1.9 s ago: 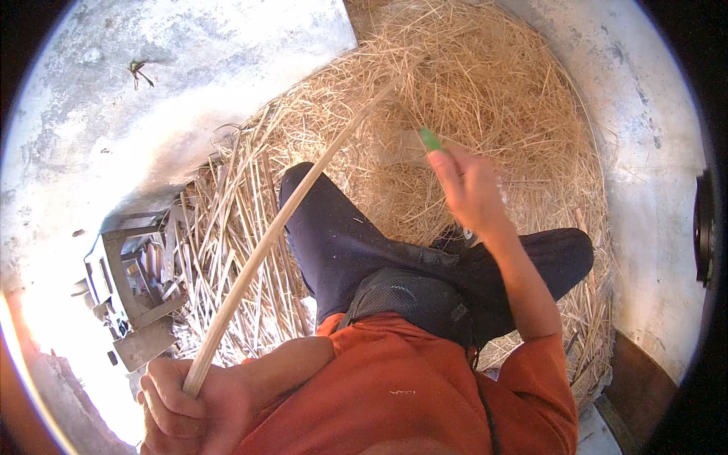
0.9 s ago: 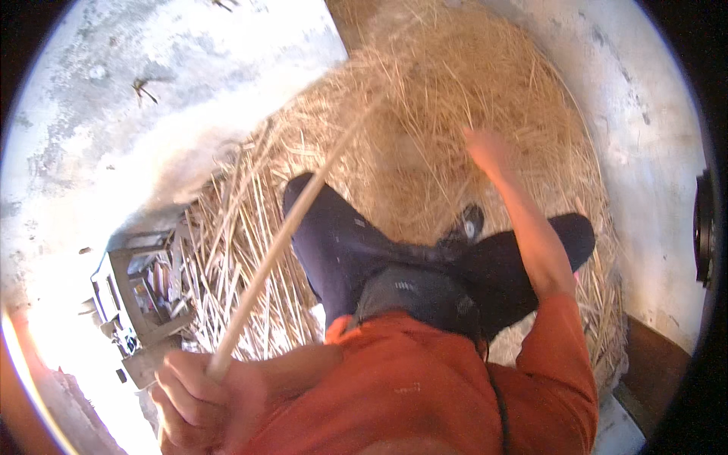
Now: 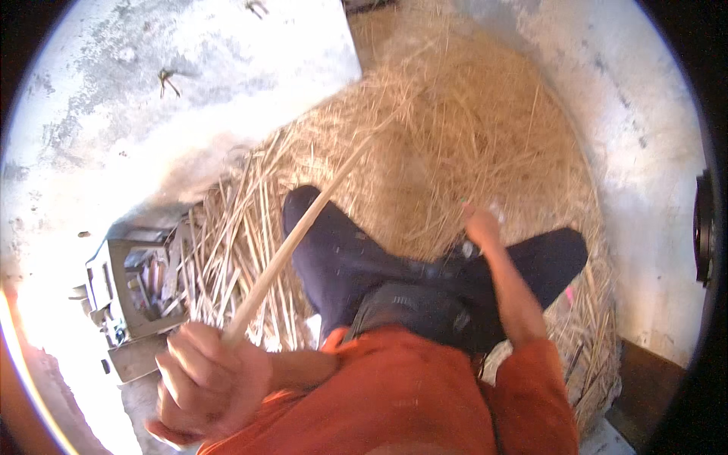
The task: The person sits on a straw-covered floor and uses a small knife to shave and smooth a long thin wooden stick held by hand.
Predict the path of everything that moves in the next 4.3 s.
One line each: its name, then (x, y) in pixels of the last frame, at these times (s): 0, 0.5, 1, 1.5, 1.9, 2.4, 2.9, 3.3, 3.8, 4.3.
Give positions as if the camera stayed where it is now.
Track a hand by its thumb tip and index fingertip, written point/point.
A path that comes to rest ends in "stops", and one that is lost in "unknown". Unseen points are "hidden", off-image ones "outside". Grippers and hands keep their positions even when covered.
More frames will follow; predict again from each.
long thin wooden stick: (305, 225) (324, 232) (306, 211) (297, 228) (277, 273) (288, 267) (294, 231) (278, 249) (292, 306) (300, 295)
small green-handled knife: (398, 152) (396, 150) (416, 141) (310, 244) (370, 210) (330, 232) (467, 177) (283, 294) (368, 231) (336, 231)
left hand: (158, 417)/(219, 409) (166, 430)/(226, 416) (144, 410)/(198, 407) (152, 420)/(212, 414) (154, 408)/(215, 400) (159, 417)/(222, 409) (156, 409)/(212, 401) (145, 416)/(209, 413) (177, 442)/(244, 431) (178, 440)/(246, 428)
right hand: (456, 188)/(460, 181) (406, 162)/(418, 175) (426, 154)/(426, 173) (330, 263)/(351, 260) (391, 225)/(403, 219) (359, 251)/(378, 255) (473, 188)/(476, 194) (313, 317)/(338, 307) (372, 255)/(392, 250) (351, 262)/(373, 253)

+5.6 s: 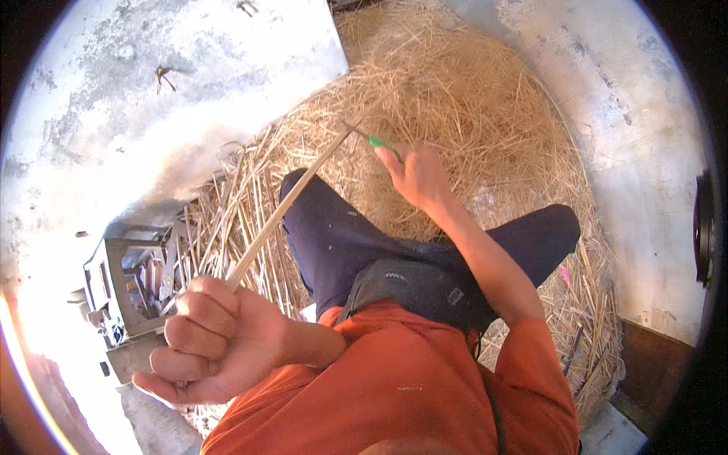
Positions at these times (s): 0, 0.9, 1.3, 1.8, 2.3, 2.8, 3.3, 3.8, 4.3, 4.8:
long thin wooden stick: (296, 191) (309, 175) (311, 156) (298, 151) (291, 176) (299, 195) (297, 203) (306, 200) (316, 193) (277, 217)
small green-handled knife: (372, 140) (375, 119) (382, 114) (438, 139) (314, 172) (320, 233) (336, 241) (360, 208) (345, 233) (314, 284)
left hand: (149, 390)/(220, 373) (146, 377)/(205, 361) (133, 345)/(195, 338) (111, 310)/(170, 313) (120, 353)/(184, 354) (168, 393)/(222, 374) (203, 420)/(248, 387) (211, 424)/(252, 389) (201, 418)/(245, 385) (139, 381)/(214, 392)
right hand: (383, 152)/(399, 162) (382, 126)/(405, 158) (388, 122)/(408, 150) (440, 138)/(448, 163) (332, 182)/(353, 195) (331, 240)/(353, 245) (346, 268)/(374, 261) (356, 246)/(386, 241) (360, 229)/(380, 240) (323, 295)/(352, 284)

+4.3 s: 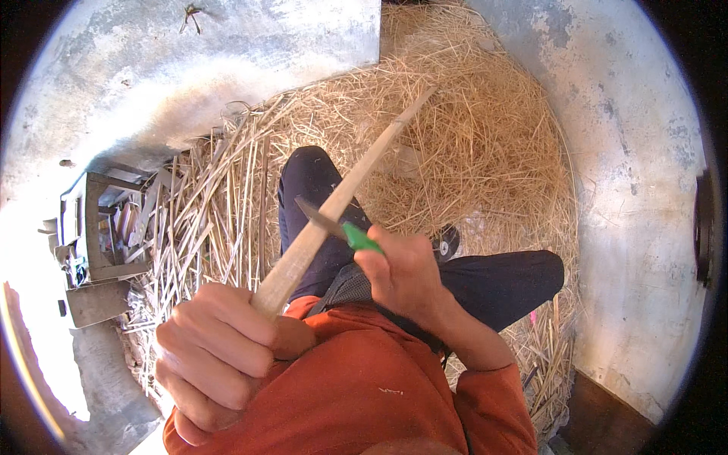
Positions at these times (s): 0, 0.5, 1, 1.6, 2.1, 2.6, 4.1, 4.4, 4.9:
long thin wooden stick: (345, 192) (296, 210) (302, 234) (304, 239) (306, 237) (300, 238) (305, 255) (311, 249) (289, 275)
small green-handled knife: (348, 233) (308, 284) (370, 211) (352, 218) (364, 194) (331, 232) (372, 169) (317, 211) (289, 232)
left hand: (181, 435)/(224, 391) (103, 372)/(189, 396) (131, 395)/(220, 399) (128, 397)/(225, 406) (124, 386)/(217, 402) (126, 391)/(219, 400) (125, 385)/(208, 399) (125, 385)/(192, 375) (115, 376)/(175, 360)
right hand: (367, 235)/(381, 248) (317, 299)/(348, 291) (359, 233)/(381, 241) (346, 248)/(368, 257) (350, 233)/(365, 237) (339, 253)/(359, 255) (377, 193)/(386, 208) (323, 236)/(345, 239) (308, 252)/(337, 256)

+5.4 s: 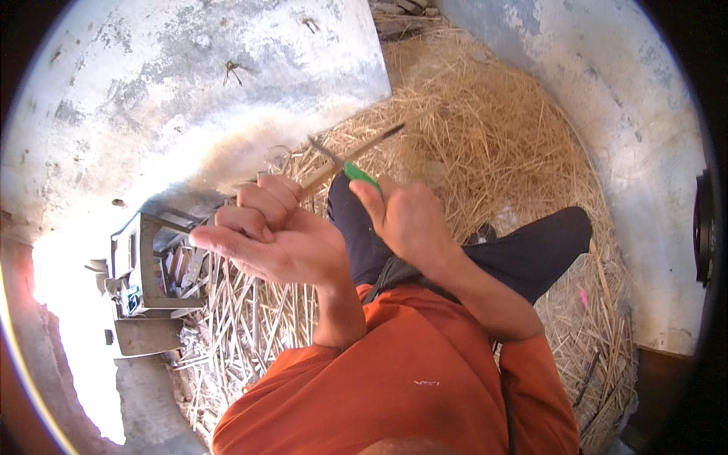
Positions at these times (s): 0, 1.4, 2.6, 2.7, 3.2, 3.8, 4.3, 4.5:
long thin wooden stick: (350, 156) (373, 150) (363, 135) (363, 136) (347, 142) (343, 143) (353, 142) (343, 145)
small green-handled knife: (348, 169) (380, 175) hidden hidden (353, 187) (454, 159) (397, 157) (397, 158)
left hand: (198, 246)/(260, 244) (212, 256)/(285, 262) (188, 243)/(255, 251) (187, 241)/(250, 249) (195, 244)/(264, 249) (191, 250)/(257, 255) (193, 246)/(259, 259) (193, 243)/(253, 254)
right hand: (361, 192)/(385, 201) (390, 186)/(403, 203) (469, 141)/(471, 163) (471, 135)/(474, 158) (359, 206)/(380, 219) (455, 169)/(468, 192) (405, 167)/(420, 181) (401, 166)/(415, 170)

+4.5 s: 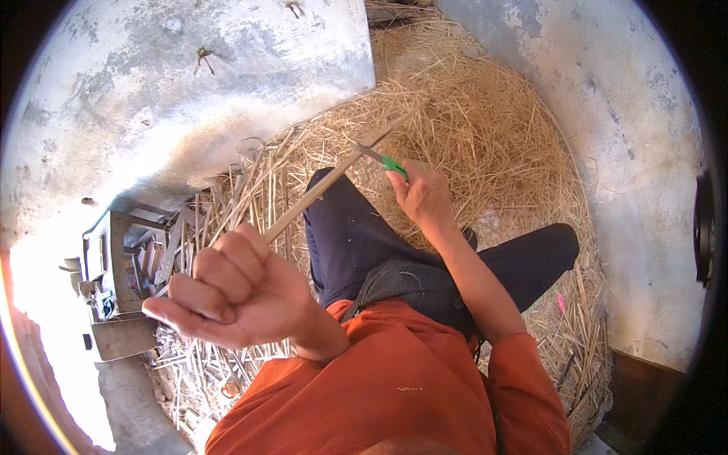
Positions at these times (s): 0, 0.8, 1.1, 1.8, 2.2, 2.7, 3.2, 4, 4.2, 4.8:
long thin wooden stick: (334, 175) (346, 155) (346, 155) (353, 143) (389, 149) (406, 161) (400, 158) (393, 166) (393, 162) (390, 156)
small green-handled knife: (386, 162) (375, 151) (455, 160) (423, 161) (392, 163) (398, 184) (382, 208) (408, 159) (416, 155) (417, 139)
left hand: (157, 312)/(229, 318) (141, 312)/(221, 314) (139, 293)/(215, 305) (136, 295)/(207, 299) (202, 344)/(253, 328) (253, 387)/(295, 343) (239, 370)/(292, 346) (234, 381)/(292, 354) (242, 383)/(293, 356) (192, 336)/(260, 329)
right hand: (391, 172)/(405, 174) (394, 158)/(406, 169) (453, 173)/(458, 188) (488, 188)/(495, 197) (404, 172)/(403, 187) (408, 200)/(418, 213) (401, 217)/(405, 236) (413, 170)/(418, 187) (422, 166)/(428, 190) (421, 150)/(428, 171)

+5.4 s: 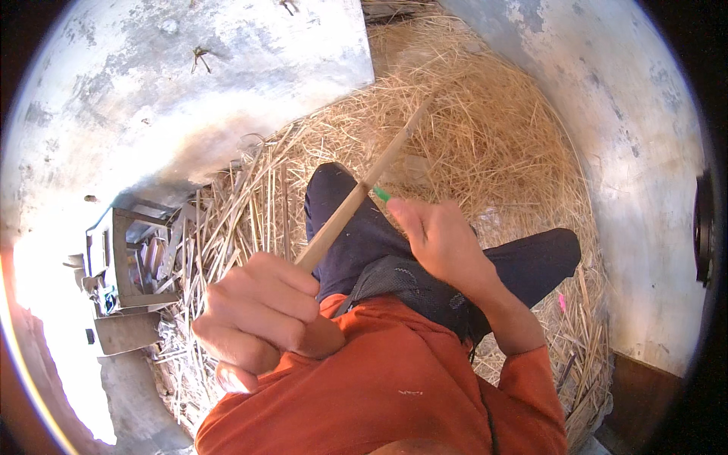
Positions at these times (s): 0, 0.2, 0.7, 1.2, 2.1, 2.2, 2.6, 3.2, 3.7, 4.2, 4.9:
long thin wooden stick: (363, 188) (375, 180) (387, 184) (347, 156) (385, 182) (382, 176) (376, 169) (385, 171) (349, 174) (337, 173) (332, 167)
small green-handled knife: (379, 192) (392, 192) (386, 214) (425, 174) (378, 217) (403, 182) (384, 183) (396, 175) (406, 177) (369, 207) (384, 181)
left hand: (235, 390)/(263, 347) (257, 386)/(269, 349) (308, 394)/(278, 351) (135, 323)/(197, 299) (211, 393)/(277, 357) (203, 387)/(271, 356) (178, 370)/(253, 347) (205, 387)/(268, 346) (168, 348)/(236, 333) (168, 329)/(235, 332) (162, 325)/(230, 324)
right hand: (394, 207)/(407, 227) (405, 205)/(419, 221) (412, 226)/(424, 237) (440, 184)/(444, 197) (404, 223)/(422, 235) (416, 194)/(433, 210) (402, 199)/(420, 213) (407, 186)/(428, 202) (416, 208)/(420, 199) (387, 228)/(403, 226) (400, 195)/(415, 198)

